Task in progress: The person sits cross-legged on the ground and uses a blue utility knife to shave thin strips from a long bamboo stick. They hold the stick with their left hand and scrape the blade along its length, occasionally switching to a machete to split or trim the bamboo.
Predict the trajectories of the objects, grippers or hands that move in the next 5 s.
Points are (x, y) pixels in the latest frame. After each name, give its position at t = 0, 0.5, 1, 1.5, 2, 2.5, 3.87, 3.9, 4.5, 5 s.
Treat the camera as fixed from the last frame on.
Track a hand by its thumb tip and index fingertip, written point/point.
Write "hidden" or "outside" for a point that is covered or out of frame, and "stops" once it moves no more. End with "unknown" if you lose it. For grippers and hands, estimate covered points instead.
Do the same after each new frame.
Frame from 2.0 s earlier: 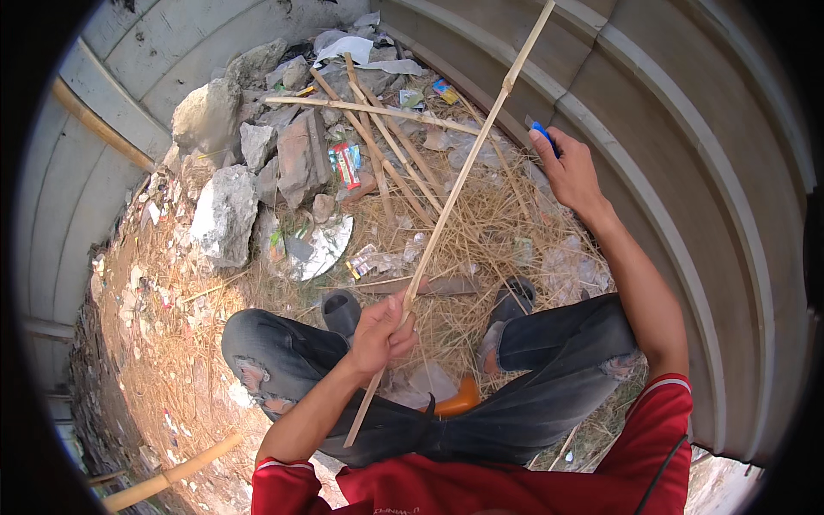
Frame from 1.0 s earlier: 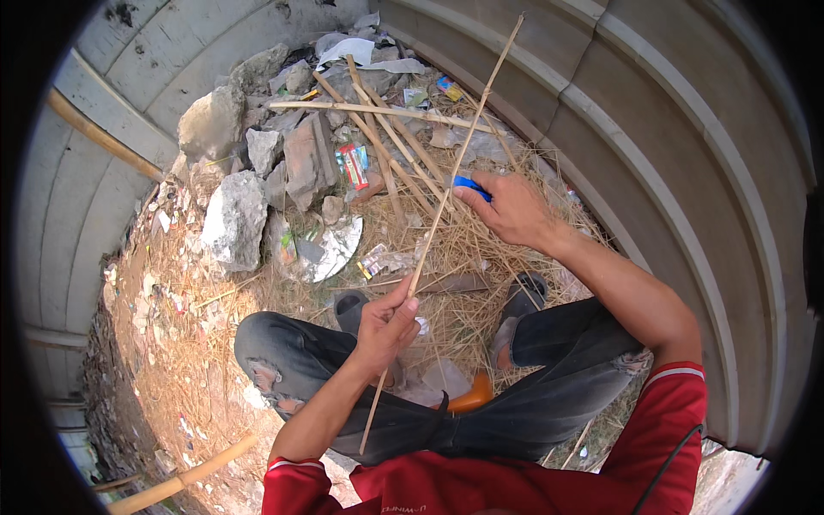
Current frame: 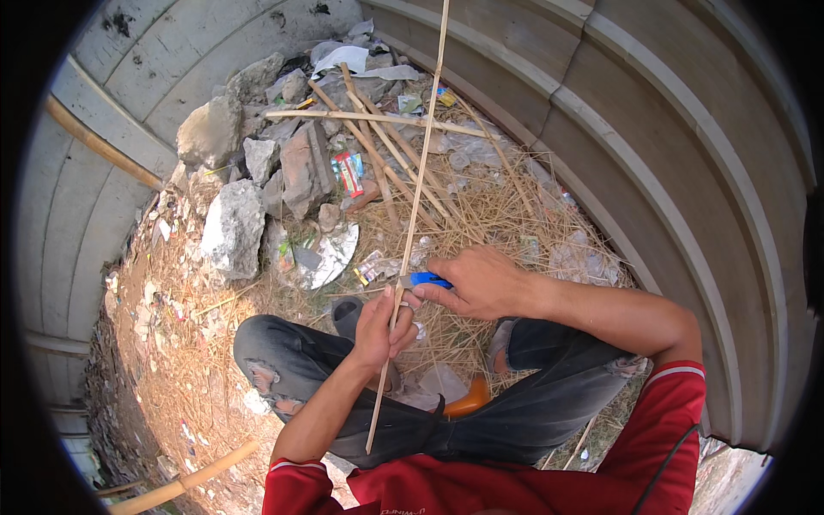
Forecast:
long thin bamboo strip: (415, 214) (411, 221) (435, 222) (461, 234) (471, 233) (475, 233) (416, 218) (419, 219) (453, 225) (431, 217)
blue utility knife: (433, 281) (431, 233) (469, 180) (525, 136) (562, 122) (578, 119) (415, 290) (422, 277) (558, 169) (458, 233)
left hand: (384, 287)/(419, 304) (380, 293)/(413, 312) (392, 293)/(423, 318) (410, 305)/(436, 331) (412, 311)/(438, 340) (415, 311)/(441, 338) (383, 291)/(401, 312) (385, 290)/(401, 312) (401, 303)/(422, 331) (388, 292)/(411, 318)
right hand: (424, 294)/(444, 281) (423, 244)/(447, 232) (453, 186)/(473, 189) (509, 137)/(527, 145) (539, 121)/(551, 128) (552, 106)/(553, 119) (409, 291)/(433, 283) (411, 287)/(434, 280) (547, 160)/(567, 167) (450, 244)/(466, 235)

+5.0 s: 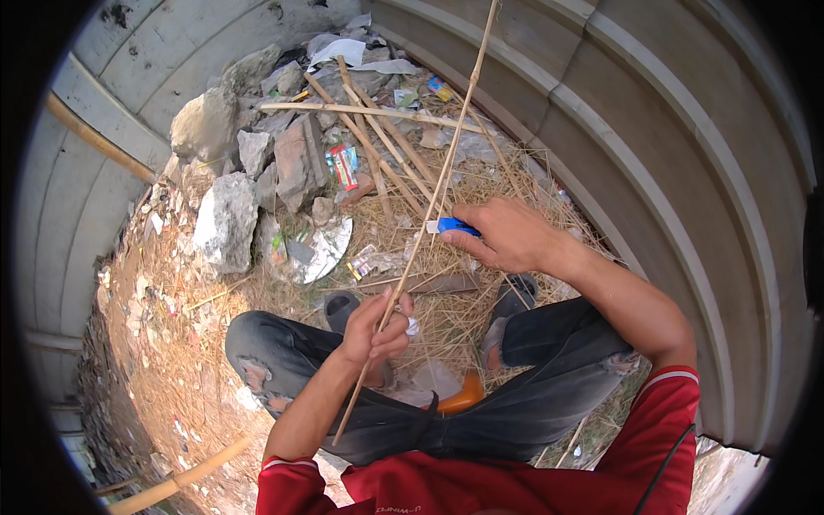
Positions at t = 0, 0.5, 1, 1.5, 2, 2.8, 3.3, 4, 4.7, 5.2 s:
long thin bamboo strip: (430, 210) (462, 221) (464, 223) (469, 226) (415, 222) (415, 213) (443, 222) (434, 213) (453, 215) (462, 204)
blue utility knife: (457, 227) (522, 127) (545, 123) (557, 122) (537, 187) (426, 277) (506, 134) (464, 189) (531, 128) (505, 150)
left hand: (384, 286)/(408, 312) (398, 301)/(416, 333) (402, 300)/(423, 329) (409, 302)/(428, 331) (386, 283)/(413, 304) (383, 280)/(411, 300) (396, 291)/(420, 316) (391, 290)/(415, 316) (400, 299)/(423, 324) (399, 294)/(422, 324)
right hand: (449, 238)/(465, 229) (511, 128)/(520, 137) (528, 127)/(541, 130) (532, 129)/(540, 123) (531, 202)/(545, 191) (424, 282)/(443, 273) (494, 133)/(510, 148) (453, 200)/(472, 193) (517, 131)/(528, 141) (475, 155)/(486, 178)

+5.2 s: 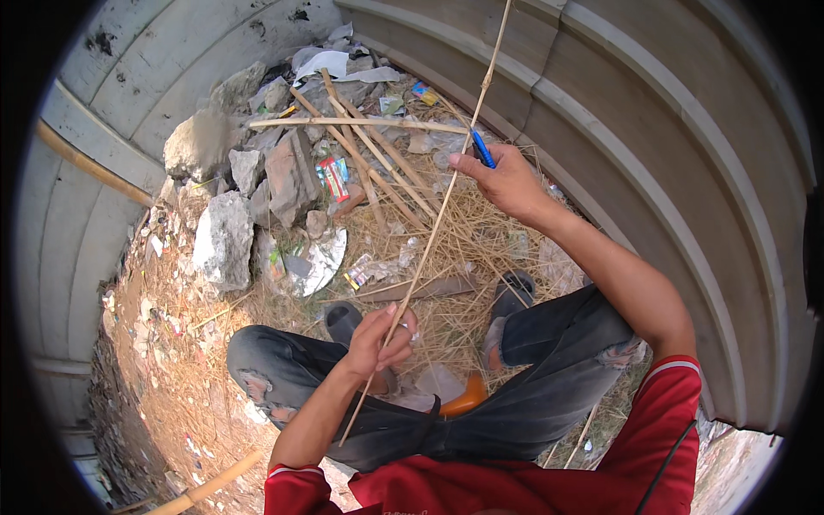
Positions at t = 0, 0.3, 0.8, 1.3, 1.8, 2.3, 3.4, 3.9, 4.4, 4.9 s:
long thin bamboo strip: (443, 209) (419, 213) (387, 219) (396, 221) (431, 232) (432, 219) (468, 222) (419, 245) (405, 253) (410, 248)
blue utility knife: (483, 151) (432, 217) (409, 238) (419, 214) (488, 125) (491, 127) (540, 139) (449, 196) (442, 174) (453, 170)
left hand: (389, 302)/(413, 329) (381, 295)/(417, 309) (365, 286)/(397, 282) (370, 290)/(404, 287) (393, 300)/(428, 306) (382, 305)/(422, 315) (405, 314)/(438, 319) (401, 301)/(420, 280) (390, 304)/(397, 278) (391, 312)/(403, 288)
right hand: (452, 159)/(467, 181) (403, 241)/(426, 248) (400, 247)/(425, 238) (408, 229)/(432, 214) (475, 128)/(503, 135) (481, 131)/(498, 152) (506, 127)/(506, 140) (422, 217)/(453, 220) (430, 191)/(455, 189) (435, 190)/(461, 189)

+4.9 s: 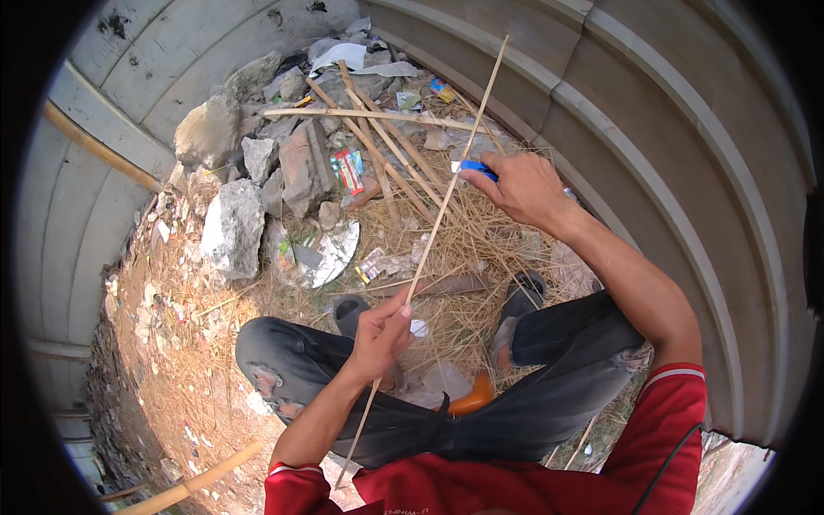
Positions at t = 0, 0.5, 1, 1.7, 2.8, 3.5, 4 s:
long thin bamboo strip: (430, 245) (440, 238) (443, 234) (470, 236) (369, 224) (343, 193) (365, 182)
blue utility knife: (478, 169) (489, 167) (527, 144) (556, 133) (571, 181) hidden hidden
left hand: (408, 309)/(421, 285) (408, 306)/(430, 289) (409, 305)/(433, 290) (427, 316)/(443, 294) (296, 273)/(292, 245) (350, 202)/(343, 190) (348, 160)/(323, 141)
right hand: (460, 188)/(484, 188) (472, 176)/(499, 176) (494, 160)/(504, 142) (517, 122)/(518, 130) (543, 141)/(529, 166) (577, 360)/(586, 358) (575, 375)/(581, 377)

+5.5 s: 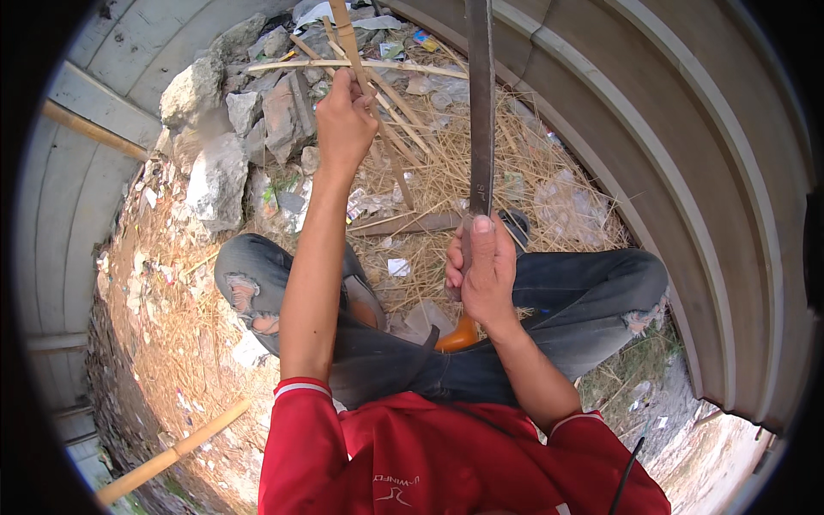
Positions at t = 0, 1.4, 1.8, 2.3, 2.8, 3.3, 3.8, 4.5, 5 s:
long thin bamboo strip: (364, 88) (350, 87) (347, 87) (333, 90) (317, 95) (304, 99) (344, 103) (334, 115) (339, 113)
machete: (482, 142) (421, 239) (411, 215) (417, 246) (425, 249) (436, 237) (433, 248) (436, 235) (433, 232)
left hand: (354, 101)/(359, 81) (349, 96)/(345, 80) (346, 96)/(340, 83) (332, 102)/(329, 88) (325, 108)/(317, 98) (310, 116)/(305, 92) (367, 121)/(359, 98) (356, 130)/(350, 123) (354, 124)/(350, 117)
right hand: (479, 216)/(458, 236) (428, 265)/(424, 286) (423, 262)/(428, 275) (412, 268)/(418, 288) (425, 263)/(425, 286) (434, 262)/(432, 282) (435, 274)/(437, 295) (443, 264)/(442, 289) (439, 279)/(447, 286)

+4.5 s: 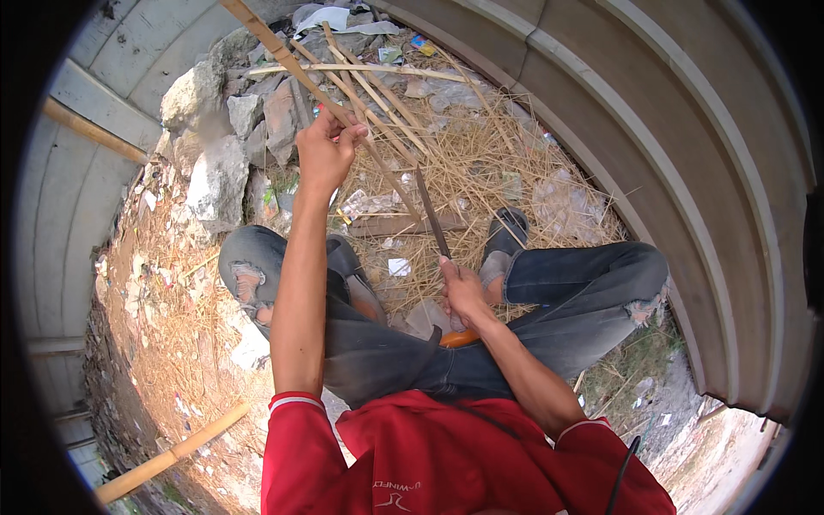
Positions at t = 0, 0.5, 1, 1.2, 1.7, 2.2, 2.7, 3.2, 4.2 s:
long thin bamboo strip: (337, 112) (341, 111) (330, 109) (343, 115) (345, 110) (340, 115) (327, 114) (335, 115) (313, 116)
machete: (436, 232) (434, 229) (435, 258) (431, 230) (435, 210) (429, 222) (437, 169) (428, 161) (427, 255)
left hand: (358, 127)/(353, 120) (356, 121)/(353, 114) (348, 123)/(345, 119) (355, 128)/(354, 125) (358, 121)/(356, 111) (349, 121)/(347, 113) (342, 124)/(341, 116) (345, 121)/(343, 114) (332, 127)/(327, 122)
right hand: (444, 260)/(443, 285) (440, 275)/(448, 283) (436, 277)/(440, 300) (439, 265)/(446, 283) (444, 257)/(447, 273) (433, 268)/(440, 282) (436, 248)/(437, 262) (428, 250)/(431, 267) (433, 278)/(434, 299)

